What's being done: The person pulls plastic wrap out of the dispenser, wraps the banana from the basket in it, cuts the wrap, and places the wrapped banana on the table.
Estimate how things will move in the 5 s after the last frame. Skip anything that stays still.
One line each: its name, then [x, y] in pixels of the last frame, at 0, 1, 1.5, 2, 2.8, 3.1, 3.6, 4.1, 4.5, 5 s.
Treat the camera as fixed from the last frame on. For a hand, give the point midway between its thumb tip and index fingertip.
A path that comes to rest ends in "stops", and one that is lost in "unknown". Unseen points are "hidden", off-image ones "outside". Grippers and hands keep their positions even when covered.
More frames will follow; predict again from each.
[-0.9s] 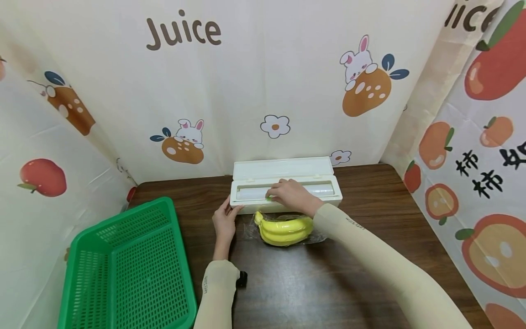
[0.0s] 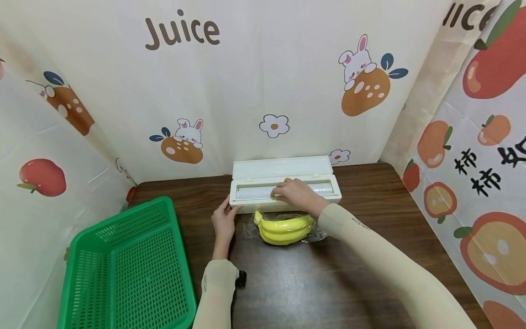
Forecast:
small green slide cutter: [274, 195] [280, 195] [280, 194] [281, 194] [282, 194] [282, 194] [284, 194] [286, 194] [288, 194] [292, 194]
right hand: [274, 199] [280, 199] [280, 199] [281, 198] [282, 198] [283, 198] [284, 198] [286, 198] [289, 198] [293, 197]

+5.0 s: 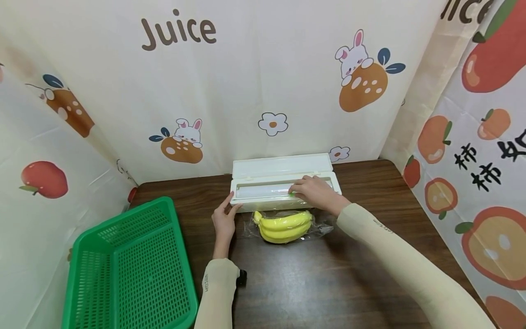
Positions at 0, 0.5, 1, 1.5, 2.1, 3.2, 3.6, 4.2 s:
small green slide cutter: [291, 192] [299, 192] [301, 192] [304, 192] [306, 192] [306, 192] [308, 192] [311, 192]
right hand: [293, 195] [301, 195] [302, 195] [304, 195] [307, 195] [308, 195] stops

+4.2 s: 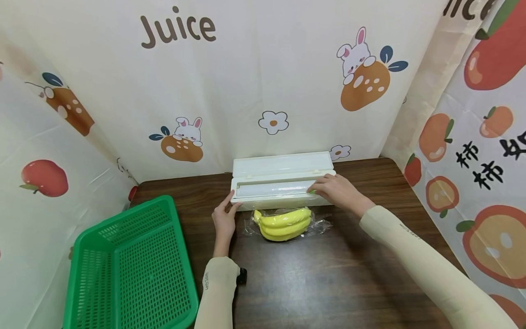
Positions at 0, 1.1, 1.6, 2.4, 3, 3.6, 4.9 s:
small green slide cutter: [312, 191] [320, 190] [323, 190] [327, 190] [334, 189] stops
left hand: [237, 196] [237, 195] [237, 195] [237, 195] [237, 196] [237, 196] [248, 222]
right hand: [313, 193] [322, 192] [324, 192] [329, 192] [336, 191] [333, 194] [331, 210]

